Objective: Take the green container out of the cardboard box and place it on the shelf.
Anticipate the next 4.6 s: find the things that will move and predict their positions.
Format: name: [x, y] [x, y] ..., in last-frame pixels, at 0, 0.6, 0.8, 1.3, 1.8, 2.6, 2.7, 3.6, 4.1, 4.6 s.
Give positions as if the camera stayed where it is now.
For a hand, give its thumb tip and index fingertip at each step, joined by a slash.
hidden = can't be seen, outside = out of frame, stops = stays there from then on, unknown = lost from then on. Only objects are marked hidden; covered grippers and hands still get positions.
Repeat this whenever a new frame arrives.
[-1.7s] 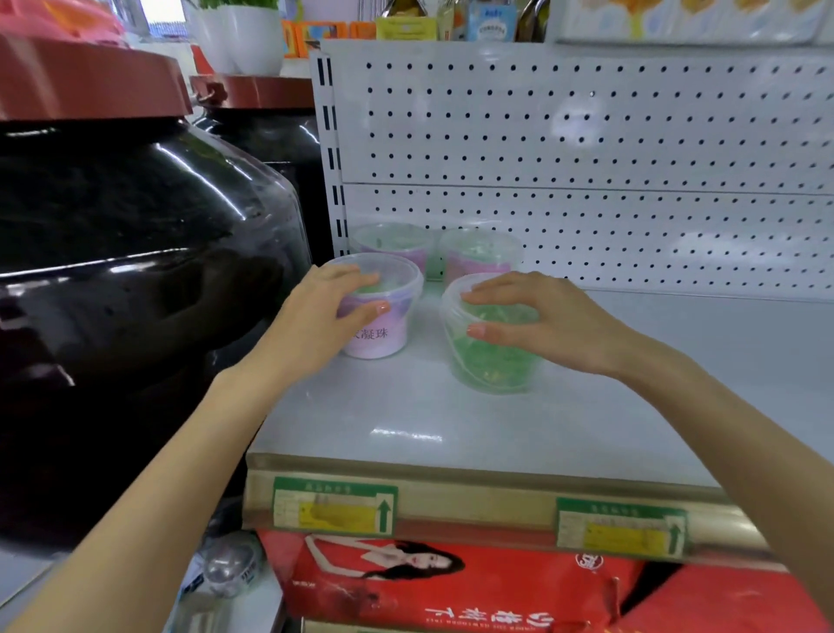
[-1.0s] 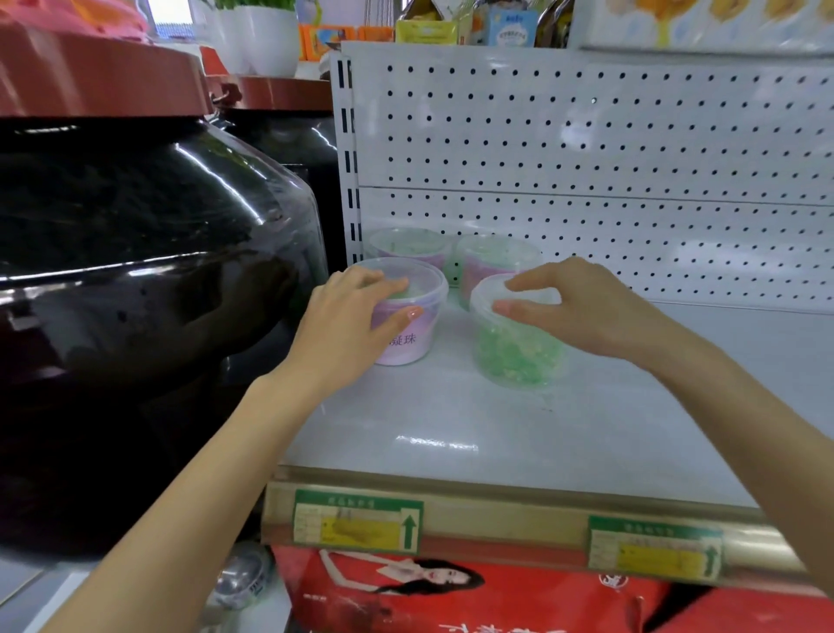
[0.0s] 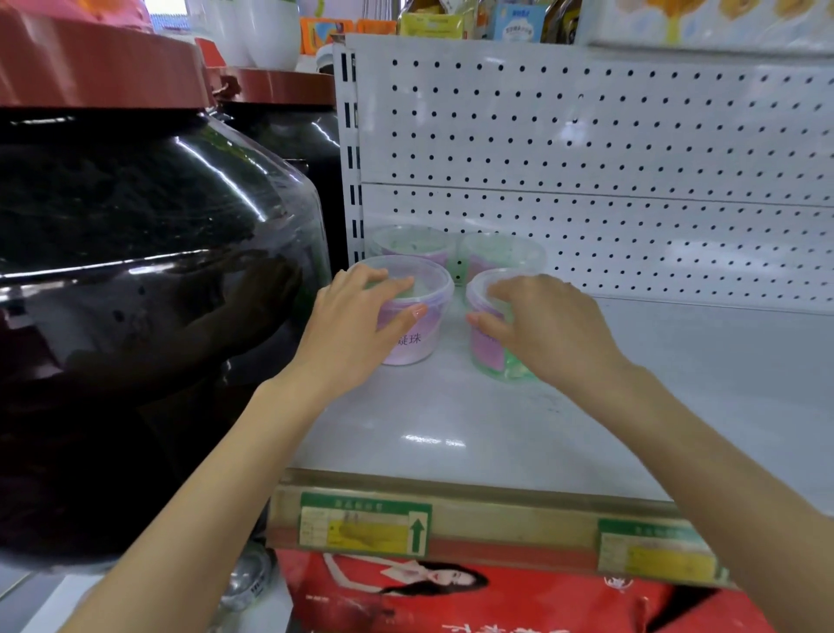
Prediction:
clear tub of green pods with pink label: [503, 324] [502, 316] [502, 316] [503, 314] [521, 313] stops
left hand: [415, 306]/[412, 274] [416, 303]/[411, 271] [420, 303]/[410, 271] [427, 303]/[411, 273] [581, 312]/[549, 264] outside outside outside outside outside
right hand: [470, 312]/[505, 316] [489, 316]/[484, 287] [492, 318]/[485, 282] [491, 314]/[484, 279] [611, 341]/[603, 280] unknown

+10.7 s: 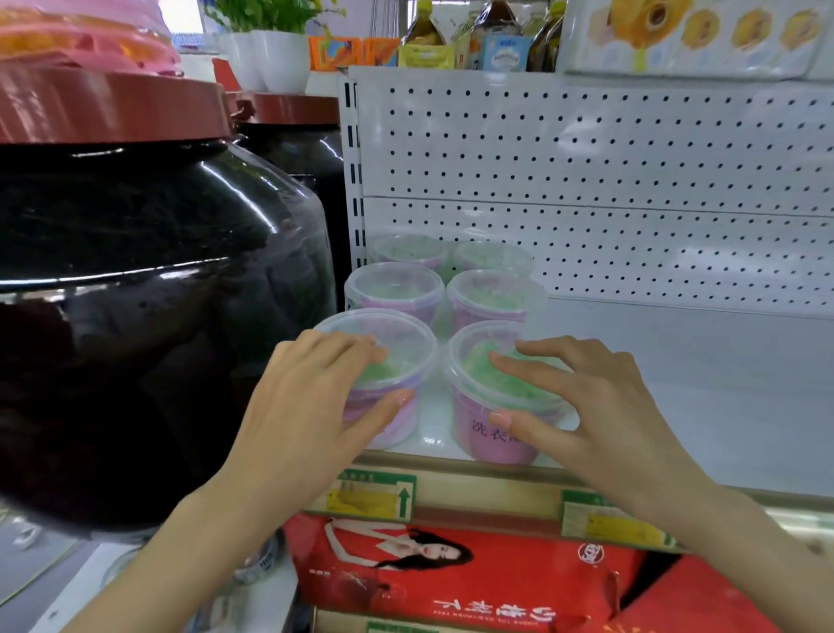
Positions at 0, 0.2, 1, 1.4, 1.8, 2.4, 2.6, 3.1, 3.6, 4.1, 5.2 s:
left hand: [411, 391]/[387, 363] [408, 393]/[387, 364] [459, 385]/[429, 341] outside outside outside outside outside outside outside outside
right hand: [497, 415]/[483, 361] [497, 418]/[483, 362] [546, 413]/[533, 330] outside unknown

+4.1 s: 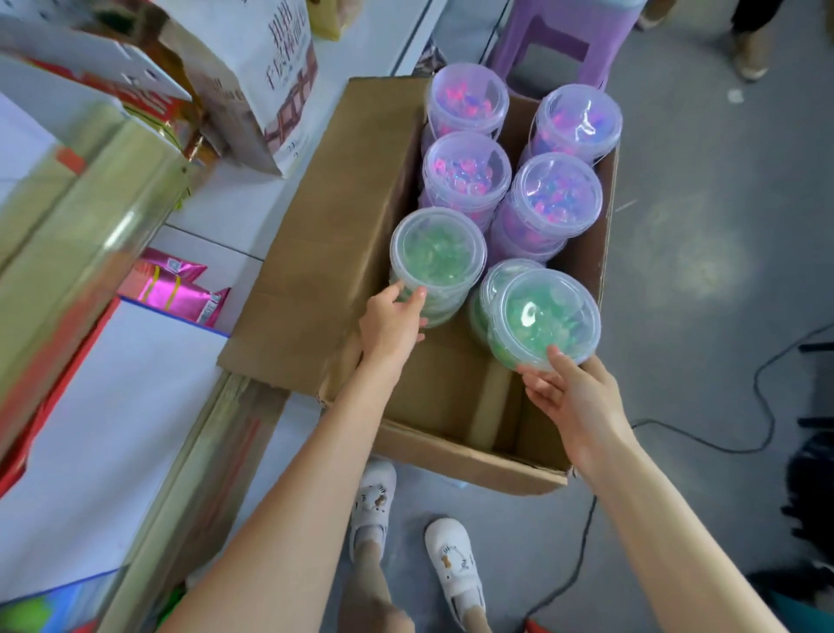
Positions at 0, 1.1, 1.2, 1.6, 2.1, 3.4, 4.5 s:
clear tub of green pods with pink label: [438, 253] [364, 304] hidden hidden hidden hidden hidden
clear tub of green pods with pink label: [545, 321] [733, 265] hidden hidden hidden hidden hidden
left hand: [422, 287]/[407, 280] [320, 394]/[353, 398] unknown
right hand: [548, 346]/[549, 336] [825, 368]/[748, 309] unknown

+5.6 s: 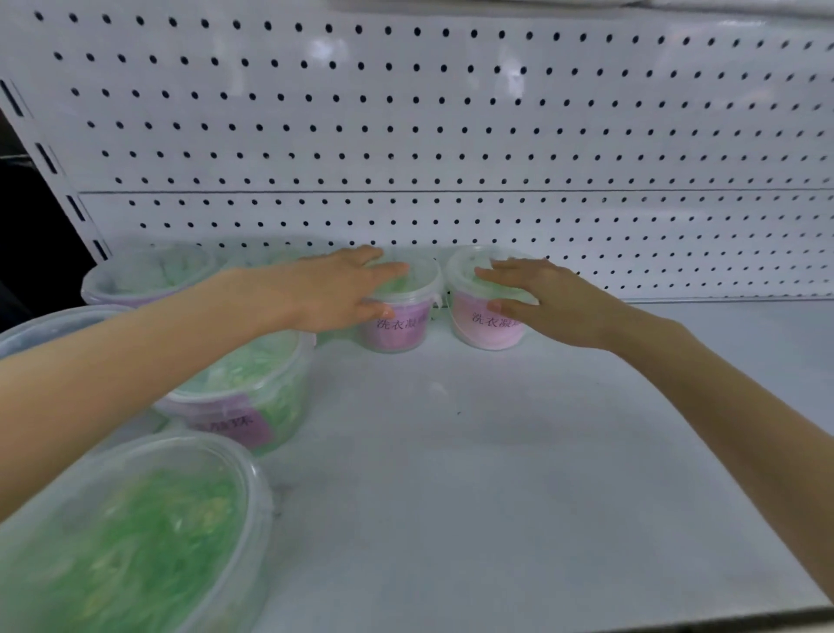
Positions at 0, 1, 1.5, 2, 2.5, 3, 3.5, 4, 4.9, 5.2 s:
clear tub of green pods with pink label: [397, 303] hidden hidden hidden hidden hidden hidden hidden [411, 315] [411, 315]
clear tub of green pods with pink label: [490, 299] hidden hidden hidden hidden hidden hidden hidden [552, 335] [552, 335]
clear tub of green pods with pink label: outside outside outside outside outside outside outside outside [435, 508] [438, 495]
clear tub of green pods with pink label: outside outside outside outside outside outside outside hidden [624, 496] [613, 464]
left hand: [394, 305]/[410, 258] outside outside outside outside outside outside outside [414, 530]/[400, 533] [396, 500]/[338, 443]
right hand: [487, 299]/[474, 261] outside outside outside outside outside outside unknown

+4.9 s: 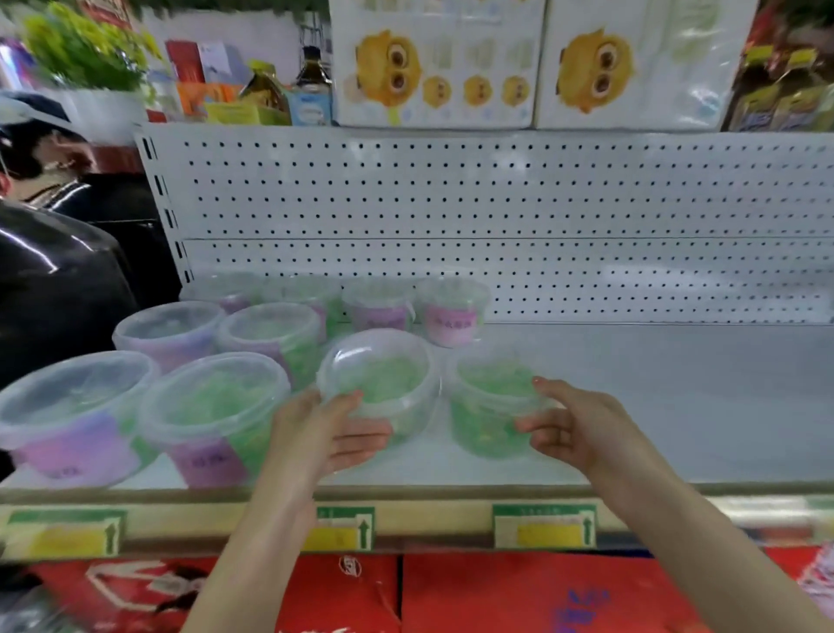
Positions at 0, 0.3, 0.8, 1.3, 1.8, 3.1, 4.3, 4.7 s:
clear tub of green pods with pink label: [379, 385] [383, 383] [396, 378] [396, 372] [393, 363] [377, 346] [362, 340] [362, 339]
clear tub of green pods with pink label: [500, 398] [500, 385] [491, 381] [484, 369] [480, 365] [463, 356] [445, 340] [443, 340]
left hand: [366, 392]/[359, 397] [356, 372]/[330, 356] [436, 383]/[412, 360] [432, 379]/[413, 332] [427, 372]/[419, 326] [382, 356]/[394, 314] stops
right hand: [531, 381]/[529, 388] [557, 336]/[565, 322] [475, 387]/[467, 349] [467, 370]/[461, 339] [465, 368]/[458, 335] [426, 342]/[439, 319] [437, 344]/[427, 321] [443, 345]/[429, 323]

